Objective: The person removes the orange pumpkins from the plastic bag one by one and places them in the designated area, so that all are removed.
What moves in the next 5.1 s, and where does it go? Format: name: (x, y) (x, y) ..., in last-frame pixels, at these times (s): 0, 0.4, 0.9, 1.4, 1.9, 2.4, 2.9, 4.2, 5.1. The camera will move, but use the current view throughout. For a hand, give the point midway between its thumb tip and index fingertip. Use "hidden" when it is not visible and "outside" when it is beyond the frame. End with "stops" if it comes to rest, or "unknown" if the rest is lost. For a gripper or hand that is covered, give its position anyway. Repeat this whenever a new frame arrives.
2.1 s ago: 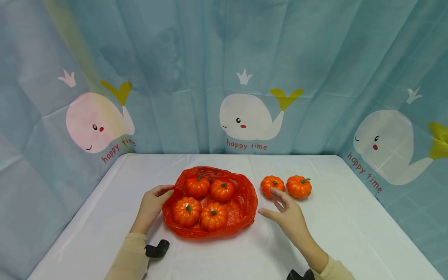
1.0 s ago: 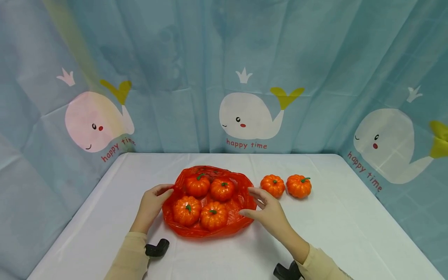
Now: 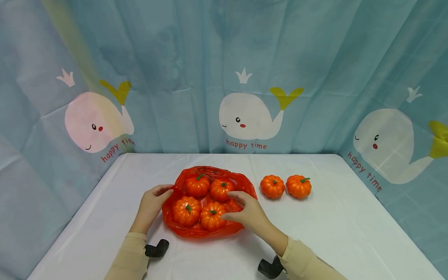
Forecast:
small orange pumpkin: (214, 216) (214, 216) (214, 216) (214, 216) (214, 216) (213, 216) (213, 215) (221, 207) (225, 204)
right hand: (220, 205) (217, 206) (211, 210) (209, 211) (208, 214) (208, 216) (208, 215) (215, 205) (222, 203)

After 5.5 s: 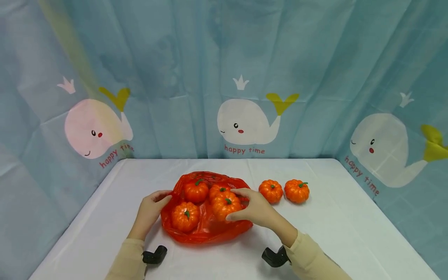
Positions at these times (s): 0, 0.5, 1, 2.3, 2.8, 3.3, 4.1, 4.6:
small orange pumpkin: (226, 206) (232, 202) (241, 202) (266, 196) (278, 195) (297, 193) (314, 190) (320, 189)
right hand: (223, 204) (230, 200) (238, 200) (266, 194) (277, 192) (296, 190) (315, 188) (323, 186)

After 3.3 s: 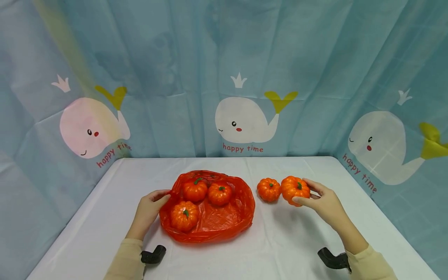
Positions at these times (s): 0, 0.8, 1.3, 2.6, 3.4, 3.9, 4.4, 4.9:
small orange pumpkin: (296, 191) (313, 189) (319, 187) (324, 185) (323, 188) stops
right hand: (295, 188) (314, 187) (322, 184) (327, 182) (326, 185) stops

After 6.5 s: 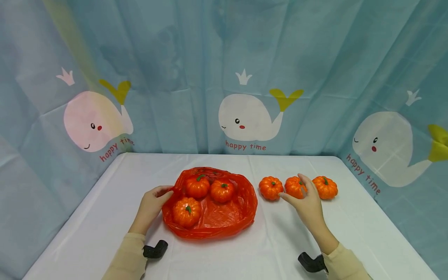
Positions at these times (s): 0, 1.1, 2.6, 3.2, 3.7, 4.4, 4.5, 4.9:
right hand: (287, 184) (244, 187) (207, 202) (193, 205) (184, 208) (180, 209) stops

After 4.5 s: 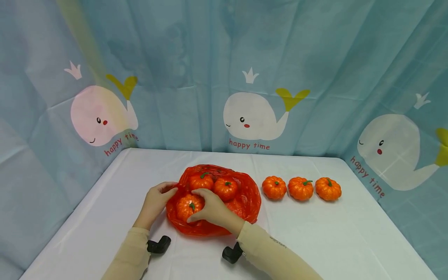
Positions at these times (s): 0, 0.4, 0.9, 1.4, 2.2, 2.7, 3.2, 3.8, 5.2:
small orange pumpkin: (190, 208) (189, 209) (191, 208) (197, 205) (217, 208) (232, 212) (246, 214) (268, 219) (284, 221)
right hand: (183, 206) (182, 208) (184, 207) (190, 203) (210, 205) (225, 210) (241, 213) (264, 216) (281, 220)

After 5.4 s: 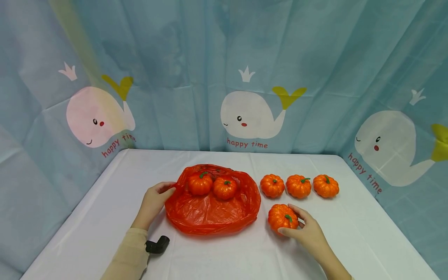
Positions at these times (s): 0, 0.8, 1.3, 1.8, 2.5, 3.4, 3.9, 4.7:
right hand: (280, 218) (280, 218) (280, 218) (282, 215) (268, 206) (230, 202) (222, 194) (217, 190)

